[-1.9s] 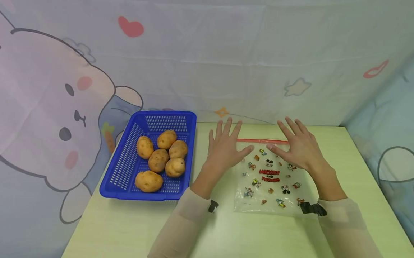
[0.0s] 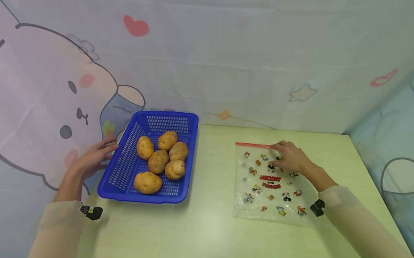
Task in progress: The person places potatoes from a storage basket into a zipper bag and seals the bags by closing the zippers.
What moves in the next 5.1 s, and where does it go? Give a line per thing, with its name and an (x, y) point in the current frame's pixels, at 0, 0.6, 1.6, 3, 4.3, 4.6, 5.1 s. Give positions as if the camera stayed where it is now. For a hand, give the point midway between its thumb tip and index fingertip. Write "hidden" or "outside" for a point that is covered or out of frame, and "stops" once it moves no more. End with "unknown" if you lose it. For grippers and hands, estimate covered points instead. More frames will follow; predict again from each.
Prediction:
clear cartoon-printed zipper bag: (272, 183) (271, 181) (263, 183) (211, 174) (212, 176) (212, 170) (217, 159)
left hand: (122, 141) (126, 143) (126, 143) (127, 142) (188, 148) (186, 147) (179, 149)
right hand: (264, 153) (265, 152) (256, 144) (194, 142) (194, 144) (198, 140) (225, 131)

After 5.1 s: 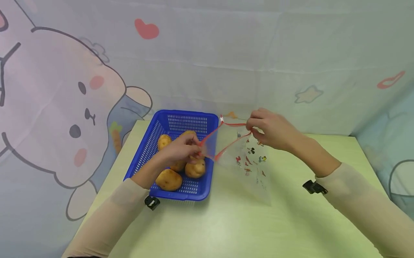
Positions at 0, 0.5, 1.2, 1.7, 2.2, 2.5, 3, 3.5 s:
round pale potato: (195, 168) (195, 168) (195, 168) (195, 168) (195, 168) (196, 167) (194, 160) (211, 137)
left hand: (200, 148) (201, 149) (205, 149) (207, 147) (198, 154) (199, 164) (197, 157) (211, 137)
right hand: (248, 131) (251, 134) (246, 132) (237, 139) (237, 139) (238, 139) (240, 140) (236, 142)

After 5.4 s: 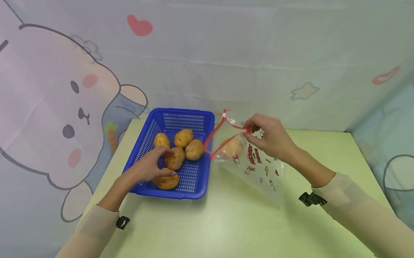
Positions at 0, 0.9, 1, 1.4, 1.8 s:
large oblong yellow potato: (166, 181) (167, 179) (167, 179) (174, 166) (205, 143)
left hand: (176, 162) (168, 173) (168, 174) (175, 162) (200, 143)

